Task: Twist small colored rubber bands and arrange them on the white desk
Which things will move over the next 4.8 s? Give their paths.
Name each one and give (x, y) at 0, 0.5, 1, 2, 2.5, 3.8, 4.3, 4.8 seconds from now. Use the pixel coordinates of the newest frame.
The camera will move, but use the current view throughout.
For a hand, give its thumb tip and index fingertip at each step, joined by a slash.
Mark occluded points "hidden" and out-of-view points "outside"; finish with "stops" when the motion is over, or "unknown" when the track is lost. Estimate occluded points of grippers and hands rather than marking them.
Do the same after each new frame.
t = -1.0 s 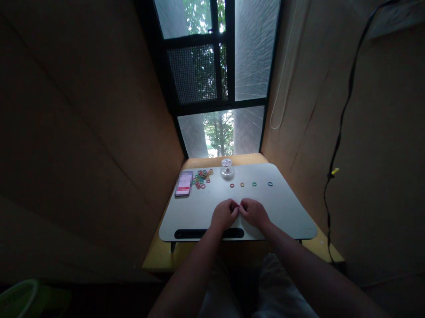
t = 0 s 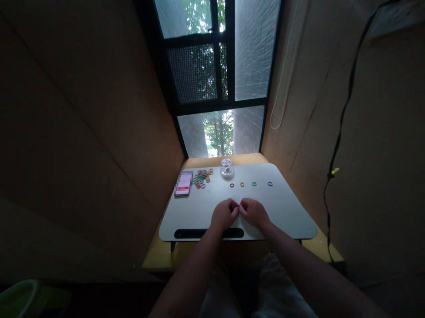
left hand: (237, 208)/(237, 208) (237, 208)/(237, 208) (233, 209)/(237, 208) (237, 207)/(236, 208) (236, 207)/(236, 207) (236, 206)/(235, 207) (233, 203)/(233, 205) (236, 205)/(234, 197)

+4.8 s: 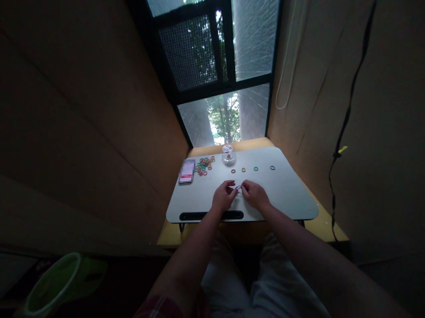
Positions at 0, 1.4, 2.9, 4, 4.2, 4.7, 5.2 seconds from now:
purple rubber band: (238, 186) (237, 186) (232, 178) hidden hidden (232, 178) (232, 178)
pinkish-red rubber band: (205, 173) (205, 173) (205, 173) (205, 173) (205, 173) (211, 178) (216, 182)
left hand: (236, 190)/(234, 182) (233, 186)/(233, 187) (229, 176)/(229, 178) (235, 182)/(238, 177) (235, 182)/(238, 179) (218, 180)/(210, 172) (215, 181)/(210, 174)

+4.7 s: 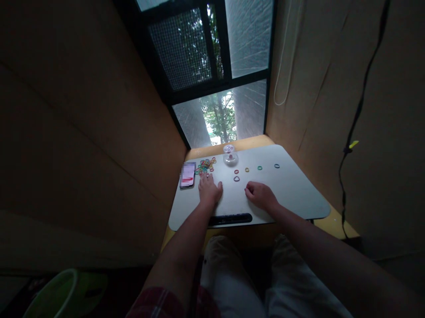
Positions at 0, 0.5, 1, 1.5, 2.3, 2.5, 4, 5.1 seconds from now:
pinkish-red rubber band: (214, 180) (220, 185) (228, 190) (244, 188) (244, 190) stops
left hand: (221, 182)/(213, 174) (218, 183)/(213, 176) (225, 190)/(226, 188) (242, 190)/(242, 190) stops

